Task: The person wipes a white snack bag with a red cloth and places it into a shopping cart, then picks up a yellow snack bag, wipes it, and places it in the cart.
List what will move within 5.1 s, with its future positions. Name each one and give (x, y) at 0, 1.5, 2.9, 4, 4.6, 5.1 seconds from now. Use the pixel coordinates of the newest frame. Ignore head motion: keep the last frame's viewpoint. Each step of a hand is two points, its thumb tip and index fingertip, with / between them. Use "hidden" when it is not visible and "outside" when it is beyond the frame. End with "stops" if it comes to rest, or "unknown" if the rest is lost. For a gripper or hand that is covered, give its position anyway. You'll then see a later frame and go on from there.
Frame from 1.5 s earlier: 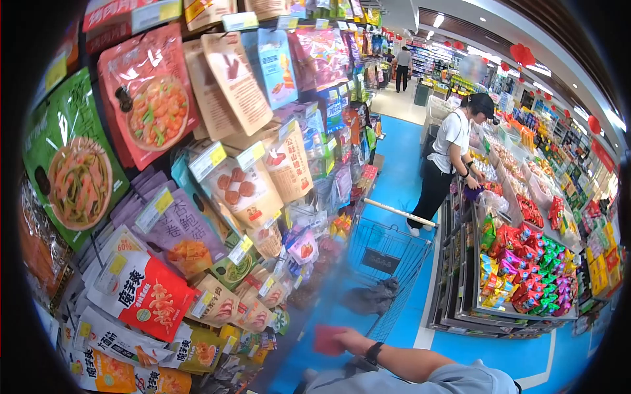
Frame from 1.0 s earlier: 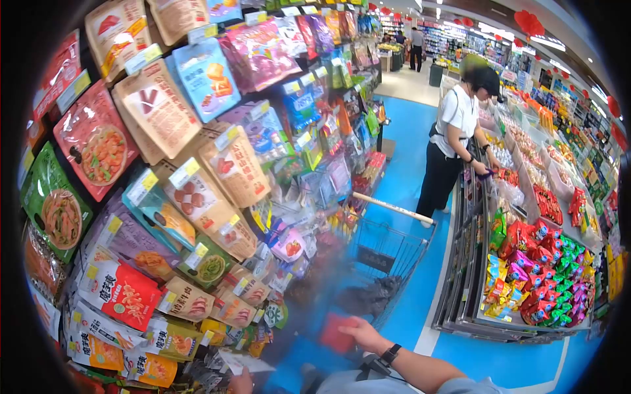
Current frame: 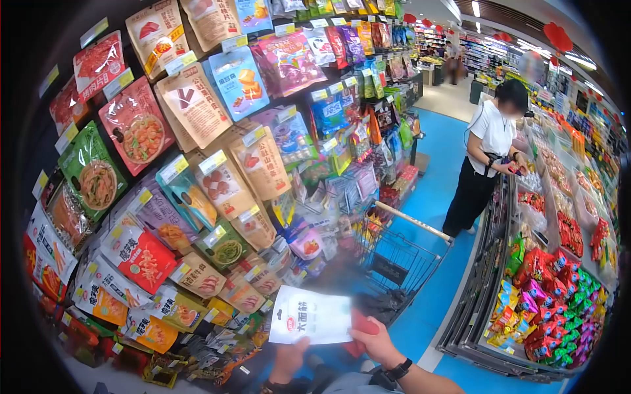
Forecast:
red cloth: (361, 331) (313, 328) (366, 321) (338, 330) (328, 339) (322, 338)
white snack bag: (312, 317) (327, 330) (308, 316) (340, 299) (351, 309) (346, 312)
left hand: (303, 336)/(301, 320) (335, 352)/(333, 327) (302, 333)/(293, 314) (332, 350)/(333, 318) (309, 347)/(330, 322) (306, 343)/(325, 324)
right hand: (350, 331)/(352, 326) (316, 357)/(307, 328) (376, 307)/(358, 306) (343, 354)/(331, 329) (331, 364)/(320, 336) (322, 364)/(317, 332)

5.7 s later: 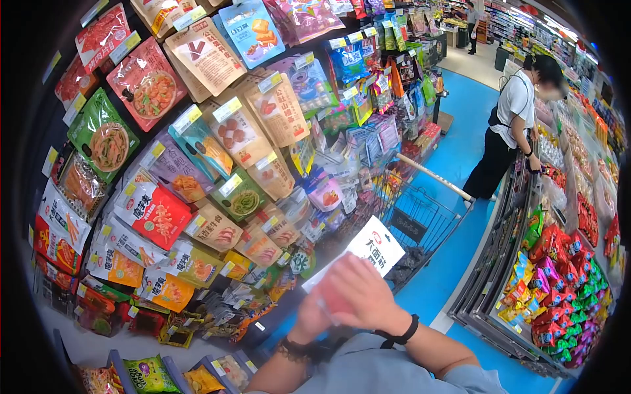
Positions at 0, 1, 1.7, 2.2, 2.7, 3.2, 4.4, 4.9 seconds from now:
red cloth: (340, 289) (339, 290) (343, 277) (353, 278) (395, 272) (391, 286) (374, 268) (382, 245)
white snack bag: (361, 258) (362, 258) (351, 270) (341, 276) (350, 262) (356, 259) (357, 263) (394, 288)
left hand: (314, 285)/(339, 269) (308, 279)/(338, 268) (299, 282)/(330, 269) (297, 286)/(326, 274) (330, 288)/(333, 268) (338, 280)/(338, 260) (352, 261)/(336, 236) (399, 338)/(378, 244)
right hand: (337, 311)/(337, 272) (333, 313)/(336, 276) (336, 301)/(341, 264) (341, 295)/(347, 263) (411, 253)/(380, 246) (406, 250)/(371, 241) (380, 279)/(357, 238) (390, 253)/(367, 235)

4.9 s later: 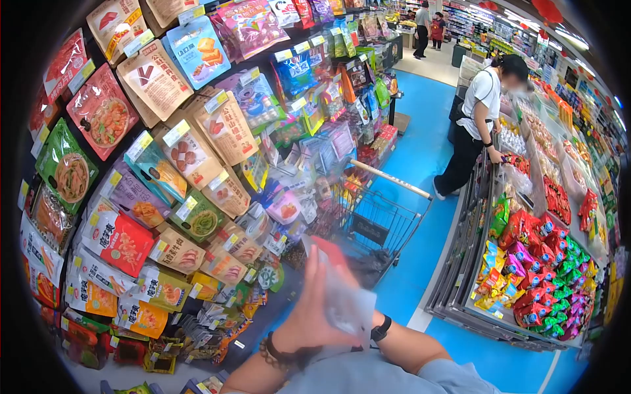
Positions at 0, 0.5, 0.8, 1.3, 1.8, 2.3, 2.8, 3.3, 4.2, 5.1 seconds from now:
red cloth: (330, 256) (322, 281) (332, 292) (344, 282) (350, 293) (376, 296) (416, 361) (423, 376) (438, 383) (238, 313)
white snack bag: (342, 298) (296, 266) (291, 276) (298, 282) (321, 300) (342, 304) (337, 293) (324, 283) (311, 286) (311, 286)
left hand: (359, 346)/(319, 257) (328, 302)/(280, 253) (310, 295)/(258, 254) (311, 295)/(278, 272) (308, 290)/(290, 254) (336, 292)/(337, 288) (335, 282)/(336, 281) (317, 277)/(315, 279) (304, 307)/(304, 308) (236, 324)/(230, 309)
right hand: (336, 264)/(315, 247) (340, 275)/(317, 289) (345, 276)/(308, 268) (361, 278)/(336, 268) (336, 302)/(336, 291) (371, 302)/(372, 292) (412, 356)/(414, 355) (419, 373)/(419, 373) (435, 377)/(438, 375) (237, 311)/(236, 307)

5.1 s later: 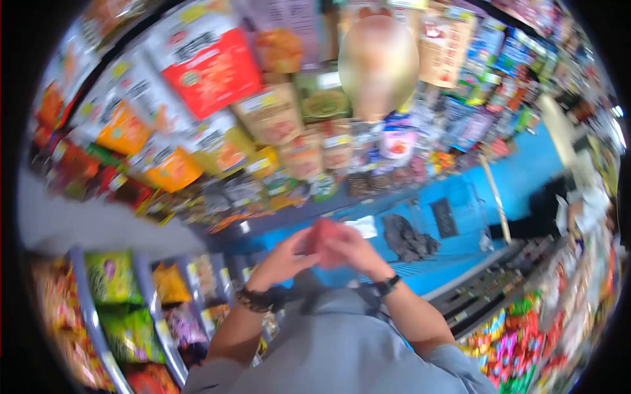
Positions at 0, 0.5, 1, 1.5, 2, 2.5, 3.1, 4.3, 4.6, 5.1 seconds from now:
red cloth: (325, 242) (253, 207) (208, 197) (216, 209) (191, 213) (195, 190) (185, 198) (183, 182) (182, 169) hidden
left hand: (317, 257)/(315, 230) (238, 209)/(248, 184) (210, 202)/(212, 182) (219, 224)/(219, 211) (179, 231)/(176, 224) (179, 210)/(171, 211) (176, 204)/(171, 204) (181, 206)/(176, 203) stops
right hand: (327, 240)/(323, 232) (270, 208)/(265, 202) (248, 193)/(246, 189) (223, 208)/(218, 216) (204, 207)/(200, 205) (189, 189)/(188, 188) (182, 205)/(180, 199) (182, 185)/(185, 193) (181, 171)/(181, 177) (179, 152)/(179, 153)

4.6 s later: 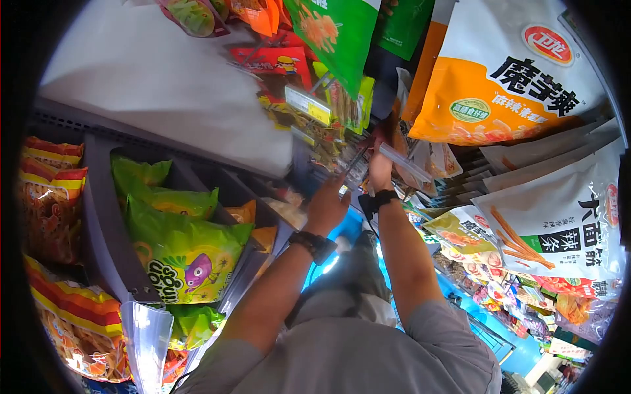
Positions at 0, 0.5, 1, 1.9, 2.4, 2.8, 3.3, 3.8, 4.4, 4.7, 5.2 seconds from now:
red cloth: (380, 135) hidden hidden (369, 182) (364, 252) (410, 292) (423, 338) (414, 309) (407, 297) stops
left hand: (348, 194)/(341, 173) (348, 195)/(341, 173) (349, 198)/(342, 175) (345, 207)/(339, 172) (349, 256)/(345, 236) (359, 292)/(357, 279) (341, 300)/(340, 292) (312, 311)/(313, 308) (351, 321)/(347, 313) (316, 313)/(315, 310) (332, 322)/(331, 316)
right hand: (378, 139)/(369, 140) (395, 112)/(390, 110) (378, 136)/(378, 132) (372, 188)/(369, 181) (390, 241)/(370, 239) (417, 289)/(412, 280) (437, 332)/(429, 328) (418, 310)/(413, 311) (411, 297)/(408, 296) (415, 297)/(414, 294) (413, 297)/(409, 294)

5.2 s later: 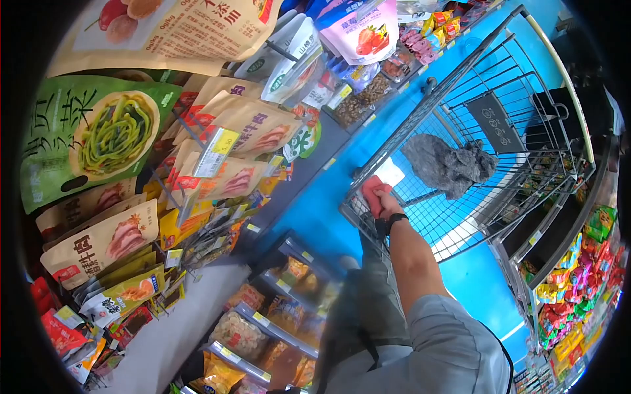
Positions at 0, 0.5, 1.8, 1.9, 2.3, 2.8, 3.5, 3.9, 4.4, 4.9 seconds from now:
red cloth: (375, 194) (373, 195) outside outside outside outside outside outside outside outside
white snack bag: (384, 178) (382, 179) outside outside outside outside hidden hidden outside outside
left hand: (299, 356)/(298, 351) (300, 354)/(298, 349) outside outside outside outside outside outside outside outside
right hand: (375, 189)/(372, 190) (374, 190)/(371, 193) outside outside outside outside unknown

